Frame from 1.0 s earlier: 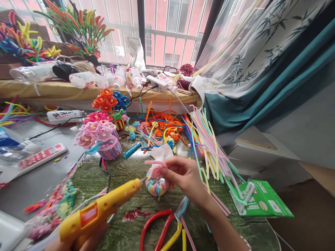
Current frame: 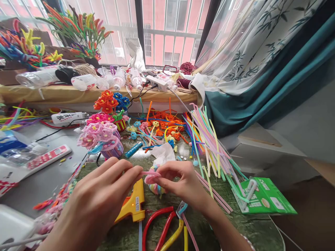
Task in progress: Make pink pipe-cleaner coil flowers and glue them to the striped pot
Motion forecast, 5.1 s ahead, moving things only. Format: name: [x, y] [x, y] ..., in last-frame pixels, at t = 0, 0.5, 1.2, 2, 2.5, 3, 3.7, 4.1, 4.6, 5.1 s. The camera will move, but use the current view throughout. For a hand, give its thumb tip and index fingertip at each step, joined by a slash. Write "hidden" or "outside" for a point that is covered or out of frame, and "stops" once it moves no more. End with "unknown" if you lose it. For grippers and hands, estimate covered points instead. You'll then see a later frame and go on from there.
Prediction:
left hand: [137, 178]/[144, 176] [143, 177]/[145, 181] [149, 182]/[145, 184] [147, 178]/[145, 178] [149, 177]/[151, 172] [146, 174]/[147, 170] [149, 177]/[149, 174] [147, 178]/[148, 176] [149, 177]/[151, 174] [148, 177]/[147, 175]
right hand: [148, 184]/[151, 182] [153, 183]/[152, 181] [153, 180]/[155, 181] [153, 177]/[157, 180] [153, 175]/[158, 179] [155, 174]/[155, 180] [151, 181]/[152, 181] [151, 183]/[151, 182] [152, 180]/[152, 180] [149, 184]/[150, 181]

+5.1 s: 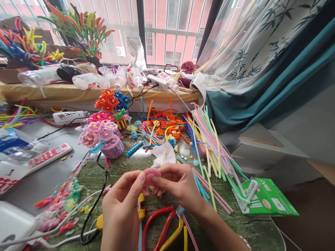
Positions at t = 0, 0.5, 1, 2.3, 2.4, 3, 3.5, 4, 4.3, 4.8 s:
pink pipe-cleaner coil: [152, 176] [152, 176] [151, 176] [153, 167] stops
left hand: [148, 176]/[147, 174] [147, 174]/[145, 174] [149, 171]/[148, 172] [151, 162]/[150, 168] [152, 162]/[151, 167] [152, 161]/[151, 167] [151, 162]/[149, 167] [153, 163]/[152, 168] [150, 163]/[149, 168] [150, 163]/[149, 166]
right hand: [149, 183]/[150, 180] [148, 183]/[149, 180] [153, 178]/[153, 179] [155, 169]/[158, 163] [157, 167]/[156, 166] [164, 159]/[165, 170] [161, 164]/[159, 164] [161, 167]/[157, 168] [166, 164]/[163, 166] [161, 164]/[159, 164]

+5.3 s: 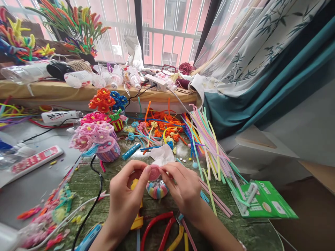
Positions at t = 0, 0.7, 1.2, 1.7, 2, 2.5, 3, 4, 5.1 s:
left hand: [152, 170]/[152, 172] [149, 168]/[148, 171] [152, 171]/[153, 174] [153, 171]/[153, 174] [148, 168]/[149, 170] [151, 172]/[153, 175] [152, 171]/[153, 175] [146, 171]/[152, 171] [148, 172]/[149, 166]
right hand: [162, 171]/[158, 173] [166, 165]/[163, 167] [160, 172]/[159, 171] [162, 173]/[161, 173] [166, 169]/[163, 172] [159, 173]/[158, 168] [160, 176]/[157, 172] [154, 174]/[154, 179] [154, 176]/[155, 180]

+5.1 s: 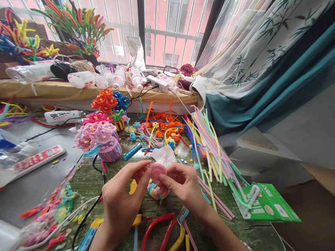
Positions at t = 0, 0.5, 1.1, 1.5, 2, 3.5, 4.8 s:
left hand: [150, 172]/[151, 166] [151, 171]/[155, 170] [150, 174]/[157, 173] [153, 174]/[156, 176] [149, 175]/[154, 170] [151, 171]/[158, 167] [154, 174]/[155, 170]
right hand: [157, 177]/[158, 181] [159, 173]/[158, 176] [157, 174]/[155, 178] [157, 177]/[154, 182] [156, 177]/[154, 182] [161, 171]/[159, 176] [163, 168]/[158, 172]

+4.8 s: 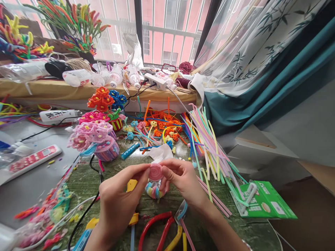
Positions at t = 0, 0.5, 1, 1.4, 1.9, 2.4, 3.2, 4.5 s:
pink pipe-cleaner coil: [156, 172] [156, 173] [156, 173] [156, 174] [155, 177] [149, 173] [152, 167] [160, 173]
left hand: [150, 174]/[152, 169] [151, 172]/[154, 172] [151, 173]/[153, 169] [153, 174]/[154, 163] [154, 174]/[157, 175] [147, 167]/[149, 167] [147, 170]/[149, 166] [156, 173]/[159, 169]
right hand: [159, 168]/[155, 171] [158, 167]/[157, 170] [160, 169]/[157, 167] [164, 176]/[158, 169] [164, 184]/[158, 172] [164, 178]/[161, 175] [164, 162]/[164, 165] [160, 166]/[161, 173]

